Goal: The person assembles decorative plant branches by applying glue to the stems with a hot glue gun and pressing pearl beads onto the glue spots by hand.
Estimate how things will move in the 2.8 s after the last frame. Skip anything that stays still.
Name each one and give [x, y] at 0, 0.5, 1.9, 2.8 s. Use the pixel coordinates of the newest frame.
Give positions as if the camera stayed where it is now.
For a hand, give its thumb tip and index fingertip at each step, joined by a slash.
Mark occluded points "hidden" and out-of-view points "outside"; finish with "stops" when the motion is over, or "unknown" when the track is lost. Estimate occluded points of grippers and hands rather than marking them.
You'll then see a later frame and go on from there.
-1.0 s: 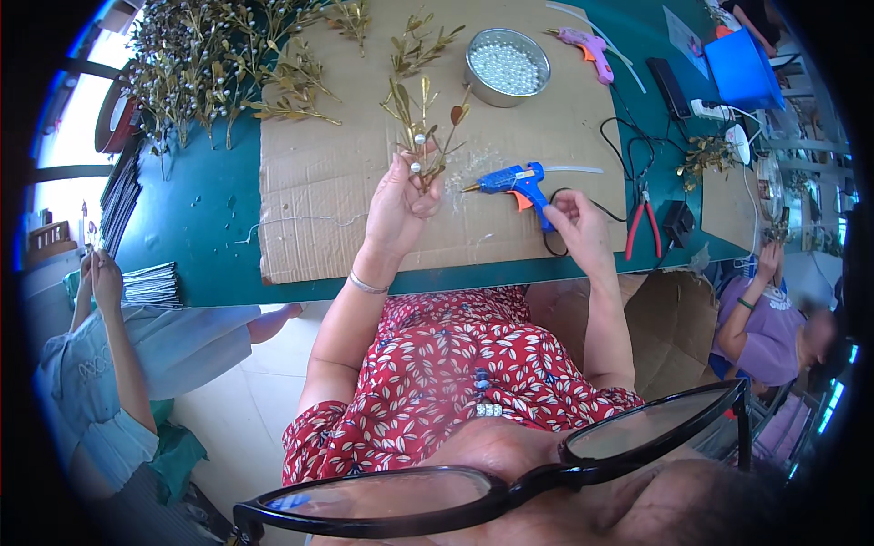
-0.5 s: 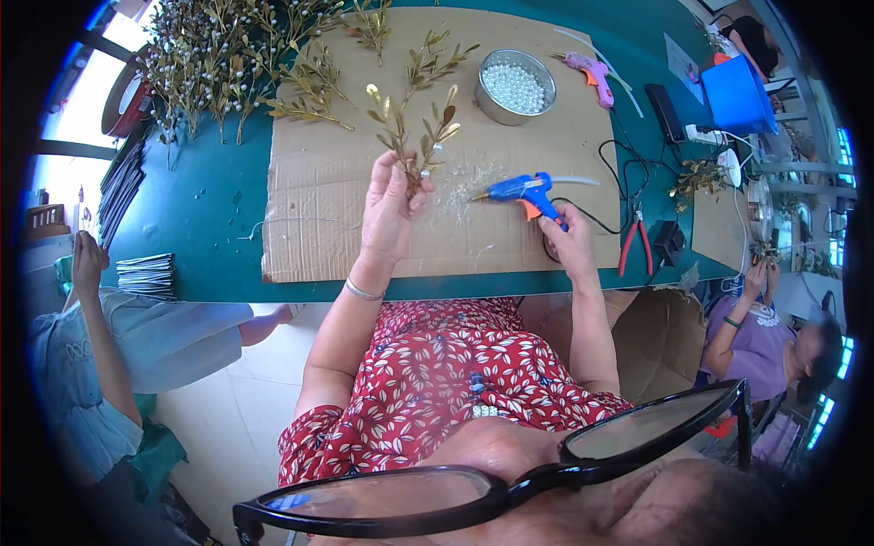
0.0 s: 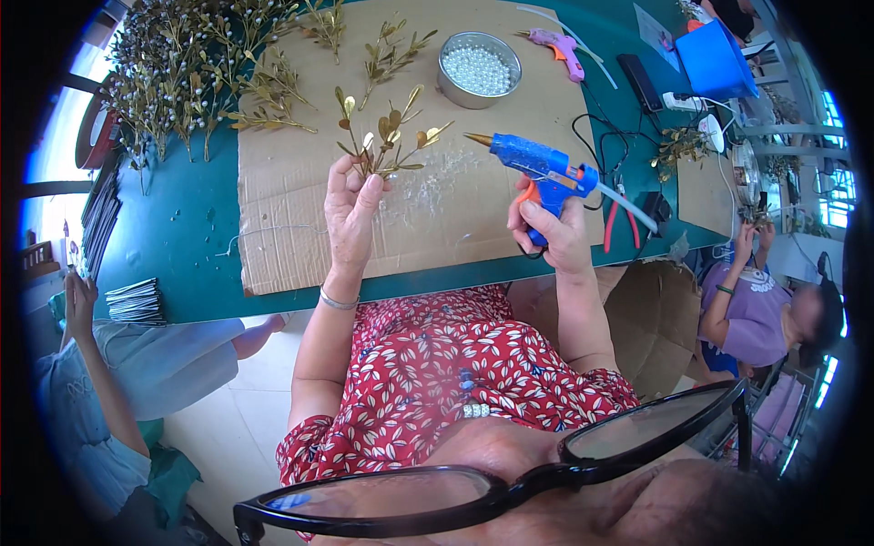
right hand: [528, 204]/[520, 187] [518, 205]/[512, 193] [528, 206]/[518, 198] [530, 187]/[541, 162]

